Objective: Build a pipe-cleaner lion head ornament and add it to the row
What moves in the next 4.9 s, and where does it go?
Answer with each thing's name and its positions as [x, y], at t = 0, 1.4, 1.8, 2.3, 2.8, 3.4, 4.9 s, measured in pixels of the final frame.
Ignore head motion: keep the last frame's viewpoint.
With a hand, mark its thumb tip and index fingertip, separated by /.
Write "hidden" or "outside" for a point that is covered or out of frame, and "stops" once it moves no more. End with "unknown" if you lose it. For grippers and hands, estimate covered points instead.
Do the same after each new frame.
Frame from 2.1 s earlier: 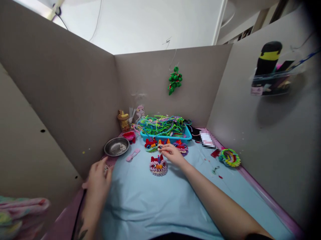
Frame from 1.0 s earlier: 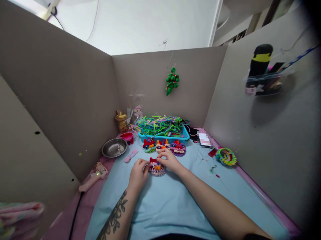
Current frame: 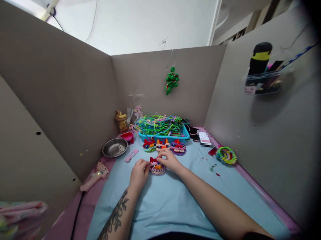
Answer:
right hand: [158, 159]/[157, 160] [158, 158]/[157, 159] [160, 156]/[155, 154] [159, 159]/[156, 159] [159, 159]/[158, 159] [159, 158]/[155, 159] [158, 158]/[156, 156]

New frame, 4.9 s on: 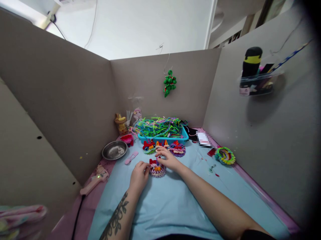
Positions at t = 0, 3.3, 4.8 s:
left hand: [150, 167]/[152, 167] [139, 150]/[141, 146] [153, 165]/[154, 157]
right hand: [158, 160]/[156, 157] [165, 151]/[163, 146] [157, 160]/[158, 162]

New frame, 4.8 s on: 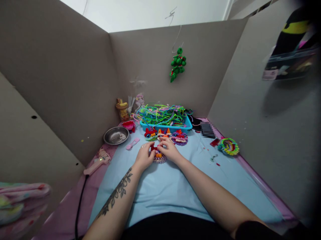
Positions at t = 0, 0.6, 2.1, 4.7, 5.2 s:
right hand: [159, 147]/[159, 149] [159, 147]/[159, 149] [162, 147]/[157, 142] [165, 144]/[160, 139] [164, 145]/[160, 139]

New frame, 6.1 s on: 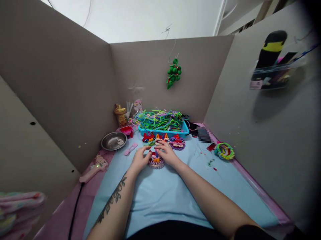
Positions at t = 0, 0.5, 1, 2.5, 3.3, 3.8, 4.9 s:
pink and purple pipe-cleaner lion head: [156, 161] [157, 161] [157, 161] [155, 160] [156, 160] [155, 157] [157, 152]
left hand: [150, 153]/[151, 148] [152, 155]/[153, 149] [154, 154]/[155, 155] [146, 150]/[147, 149] [146, 148]/[146, 148] [153, 167]/[148, 144] [145, 148]/[148, 144]
right hand: [157, 150]/[154, 148] [156, 152]/[156, 153] [156, 151]/[154, 148] [157, 150]/[155, 147] [163, 153]/[160, 141] [161, 165]/[157, 144] [165, 147]/[164, 143]

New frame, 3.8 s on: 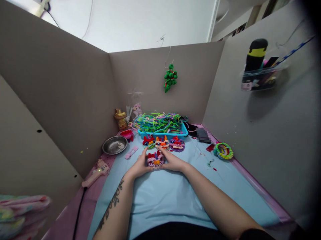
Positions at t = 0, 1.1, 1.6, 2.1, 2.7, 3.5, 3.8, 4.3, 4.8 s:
pink and purple pipe-cleaner lion head: [155, 160] [157, 154] [159, 154] [163, 150] [165, 148] [179, 140] [178, 141] stops
left hand: [153, 169]/[148, 147] [146, 151]/[148, 147] [146, 151]/[148, 148] [141, 147]/[142, 143] [151, 155]/[150, 150] [116, 124]/[113, 123] [126, 138]/[125, 135] [145, 171]/[148, 173] [114, 135]/[113, 134]
right hand: [162, 168]/[157, 147] [165, 149]/[164, 145] [167, 148]/[166, 144] [170, 146]/[169, 141] [173, 144]/[173, 141] [186, 138]/[187, 136] [185, 138]/[185, 137] stops

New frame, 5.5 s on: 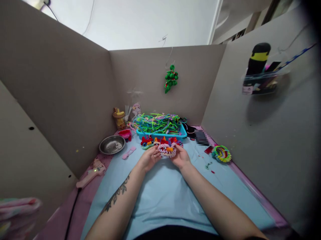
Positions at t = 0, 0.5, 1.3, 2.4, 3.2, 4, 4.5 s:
pink and purple pipe-cleaner lion head: [167, 149] [160, 152] [161, 153] [161, 156] [160, 154] [159, 148] [160, 150]
left hand: [158, 148]/[160, 146] [152, 149]/[152, 145] [152, 149]/[153, 146] [154, 151]/[155, 148] [151, 148]/[151, 145] [152, 150]/[151, 144] [156, 152]/[152, 145]

